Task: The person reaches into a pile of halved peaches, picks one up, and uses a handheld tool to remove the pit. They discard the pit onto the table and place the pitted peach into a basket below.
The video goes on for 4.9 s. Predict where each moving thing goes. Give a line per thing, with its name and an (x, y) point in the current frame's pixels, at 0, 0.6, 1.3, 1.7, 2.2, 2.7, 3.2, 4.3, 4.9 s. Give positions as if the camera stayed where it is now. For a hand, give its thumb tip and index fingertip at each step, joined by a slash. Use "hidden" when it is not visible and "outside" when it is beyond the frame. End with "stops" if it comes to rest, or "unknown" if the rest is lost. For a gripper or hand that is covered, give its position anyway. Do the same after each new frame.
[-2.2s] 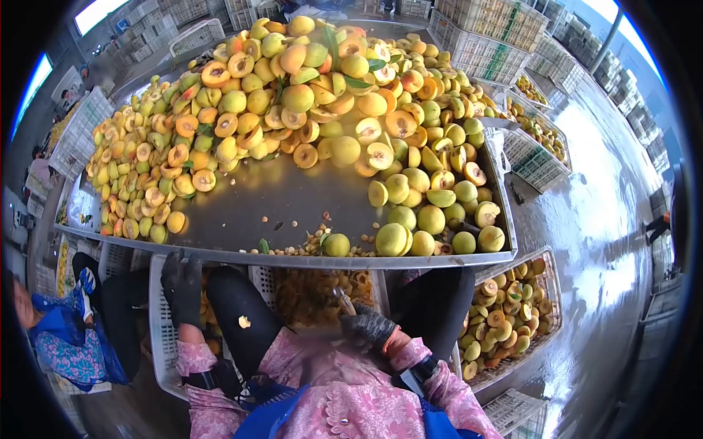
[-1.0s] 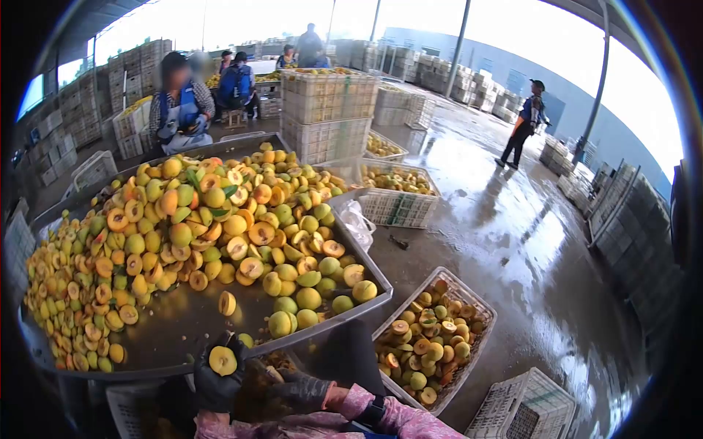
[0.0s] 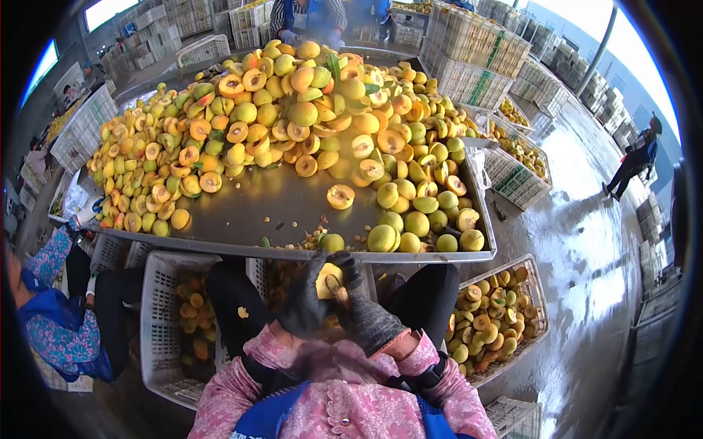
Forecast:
wooden-handled pitting knife: (337, 291) (333, 299) (344, 300) (352, 302) (371, 259) (364, 265) (364, 264) (339, 282) (332, 290)
yellow peach half: (328, 281) (326, 285) (212, 258) hidden hidden hidden hidden hidden hidden
yellow peach half: (341, 196) (341, 196) (341, 196) (341, 196) (338, 226) (344, 261) (343, 273) (321, 274) (322, 281)
left hand: (341, 282)/(343, 260) (329, 288)/(322, 264) (209, 236)/(218, 236) (340, 190)/(324, 165) (346, 226)/(348, 217) (348, 279)/(353, 256) (345, 291)/(352, 271) (334, 266)/(334, 254) (328, 278)/(321, 261)
right hand: (339, 309)/(335, 291) (335, 321)/(326, 303) (339, 327)/(339, 322) (348, 328)/(346, 318) (354, 280)/(360, 253) (343, 282)/(348, 261) (343, 281)/(351, 252) (339, 305)/(331, 273) (329, 310)/(321, 291)

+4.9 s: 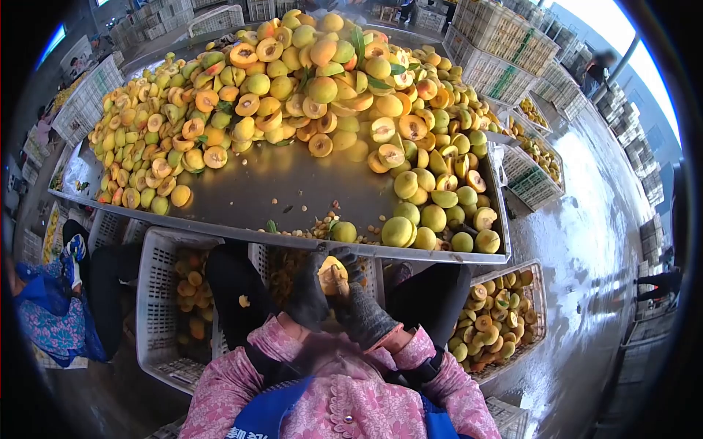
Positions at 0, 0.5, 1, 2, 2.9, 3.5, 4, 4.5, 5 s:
wooden-handled pitting knife: (342, 285) (332, 295) (330, 302) (349, 295) (372, 288) (343, 273) (341, 276) (337, 288) (329, 298)
orange-yellow peach half: (321, 145) (321, 145) (321, 145) (321, 145) (339, 156) (322, 255) (332, 268) (333, 274) (332, 279)
left hand: (339, 273)/(332, 254) (337, 285)/(339, 266) (328, 282)/(331, 263) (294, 156)/(289, 150) (339, 150)/(342, 145) (313, 234)/(335, 231) (326, 253)/(340, 248) (337, 273)/(338, 252) (334, 266)/(344, 260)
right hand: (337, 306)/(330, 285) (333, 318)/(333, 307) (328, 329)/(312, 318) (352, 316)/(353, 313) (369, 302)/(367, 303) (342, 298)/(340, 284) (335, 297)/(333, 259) (331, 306)/(326, 299) (332, 317)/(320, 306)

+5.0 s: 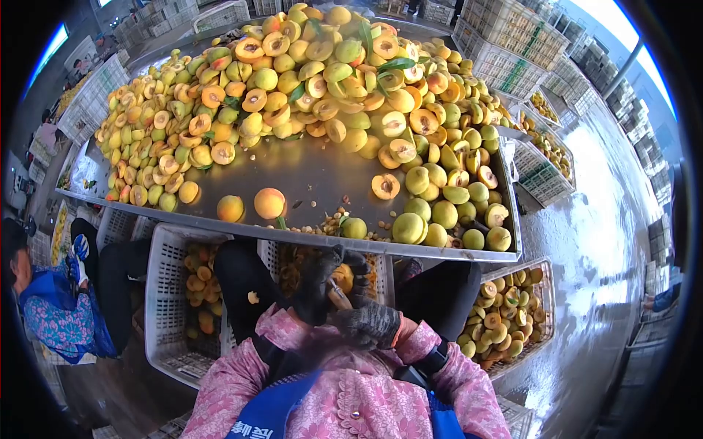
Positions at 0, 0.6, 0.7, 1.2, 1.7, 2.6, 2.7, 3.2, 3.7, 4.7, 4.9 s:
wooden-handled pitting knife: (338, 296) (346, 295) (348, 294) (381, 294) (359, 275) (344, 283) (344, 285) (344, 293) (344, 295) (351, 303) (358, 297)
orange-yellow peach half: (386, 187) (386, 187) (386, 187) (390, 190) (327, 248) (337, 265) (339, 267) (341, 278) (340, 276) hidden hidden
left hand: (344, 265)/(354, 258) (228, 222)/(227, 210) (293, 201)/(290, 193) (393, 184)/(396, 181) (334, 242)/(341, 224) (331, 253)/(341, 249) (329, 252)/(341, 250) (344, 263)/(349, 263) (336, 266)/(346, 263) (247, 209)/(227, 192) (285, 203)/(277, 177)
right hand: (341, 316)/(329, 304) (347, 318)/(339, 295) (349, 317)/(342, 290) (378, 304)/(376, 300) (364, 306)/(356, 293) (345, 301)/(341, 291) (344, 304)/(339, 294) (339, 318)/(335, 310) (346, 309)/(347, 303) (356, 324)/(358, 320) (362, 320)/(363, 315)

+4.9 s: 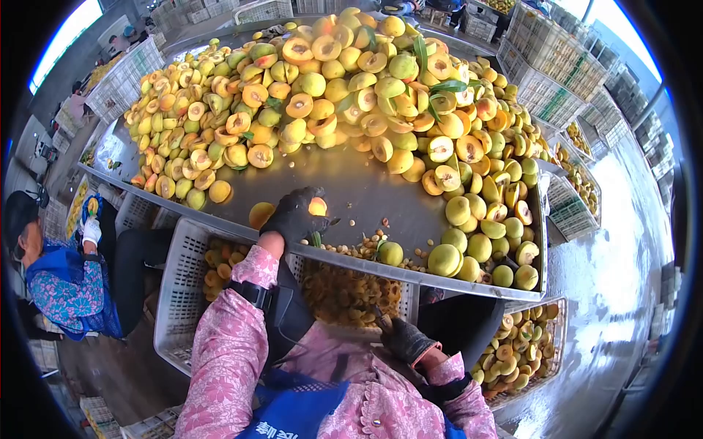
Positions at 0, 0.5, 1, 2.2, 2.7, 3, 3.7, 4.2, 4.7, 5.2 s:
wooden-handled pitting knife: (383, 320) (391, 309) (420, 270) (373, 314) (367, 324) (363, 327) (361, 327) (356, 323) (381, 317) (376, 325)
red-blushed peach half: (315, 207) (344, 273) (361, 299) (357, 305) (361, 311) (362, 312) (363, 313) (358, 302) (355, 304) hidden
left hand: (324, 220)/(318, 191) (342, 261)/(358, 252) (376, 307)/(382, 289) (372, 304)/(371, 296) (364, 308)/(371, 297) (364, 300)/(367, 296) (366, 298)/(370, 298) (354, 294)/(362, 293) (365, 309)/(359, 290) (227, 231)/(212, 221)
right hand: (385, 344)/(386, 339) (389, 331)/(386, 321) (400, 282)/(408, 277) (367, 337)/(364, 302) (368, 342)/(365, 324) (361, 345)/(360, 333) (362, 344)/(361, 341) (352, 343)/(349, 332) (376, 334)/(368, 327) (376, 341)/(375, 328)

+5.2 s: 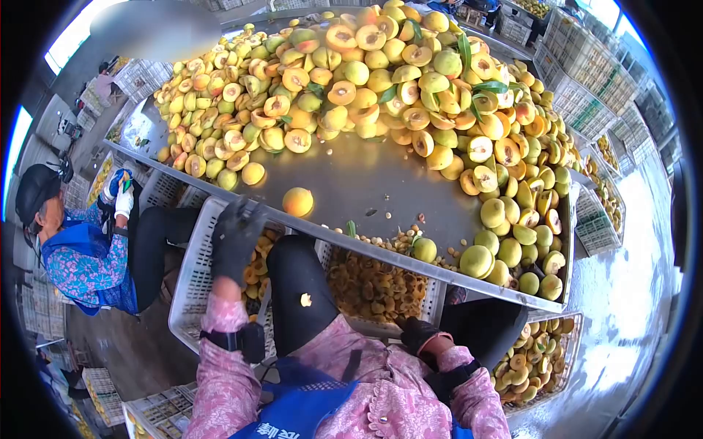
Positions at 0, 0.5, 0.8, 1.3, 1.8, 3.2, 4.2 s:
wooden-handled pitting knife: (400, 322) (412, 311) (413, 295) (418, 296) (407, 301) (385, 303) (405, 300)
golden peach half: (298, 202) (317, 199) (375, 257) (392, 287) (390, 289) (384, 284) (383, 290)
left hand: (261, 214)/(245, 203) (319, 203)/(324, 179) (351, 227)/(384, 220) (396, 270)/(418, 264) (388, 273)/(406, 261) (375, 284)/(376, 269) (396, 300)/(387, 277)
right hand: (398, 338)/(399, 324) (405, 333)/(405, 323) (405, 316)/(403, 305) (407, 314)/(410, 304) (399, 324)/(401, 299) (387, 321)/(374, 316) (392, 314)/(391, 307)

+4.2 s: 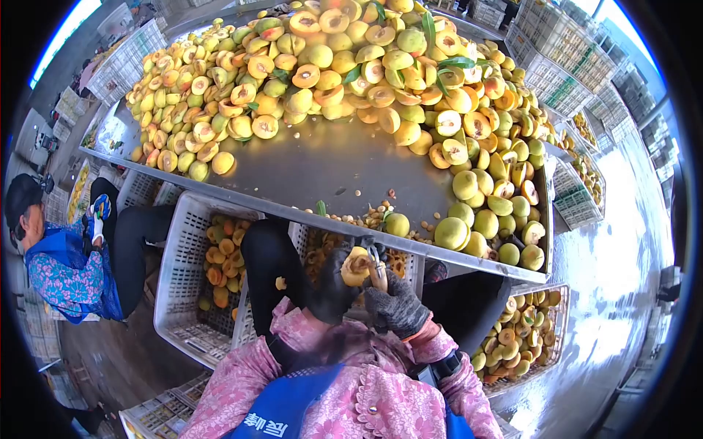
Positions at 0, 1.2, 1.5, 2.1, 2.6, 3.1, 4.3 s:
wooden-handled pitting knife: (378, 273) (375, 257) (372, 258) (401, 279) (378, 263) (375, 290) (432, 266)
golden peach half: (357, 267) hidden hidden (336, 275) (365, 268) hidden hidden
green-skinned peach half: (450, 234) (450, 234) (450, 234) (450, 234) (450, 234) (450, 234) (409, 257)
left hand: (370, 276)/(359, 253) (370, 272)/(375, 257) (367, 272)/(373, 261) (350, 270)/(349, 245) (361, 272)/(366, 256) (223, 224)/(222, 212) (423, 259)/(431, 231)
right hand: (366, 289)/(365, 282) (360, 280)/(371, 260) (358, 280)/(370, 265) (386, 292)/(393, 273) (359, 285)/(360, 283) (375, 311)/(380, 305) (411, 279)/(416, 260)

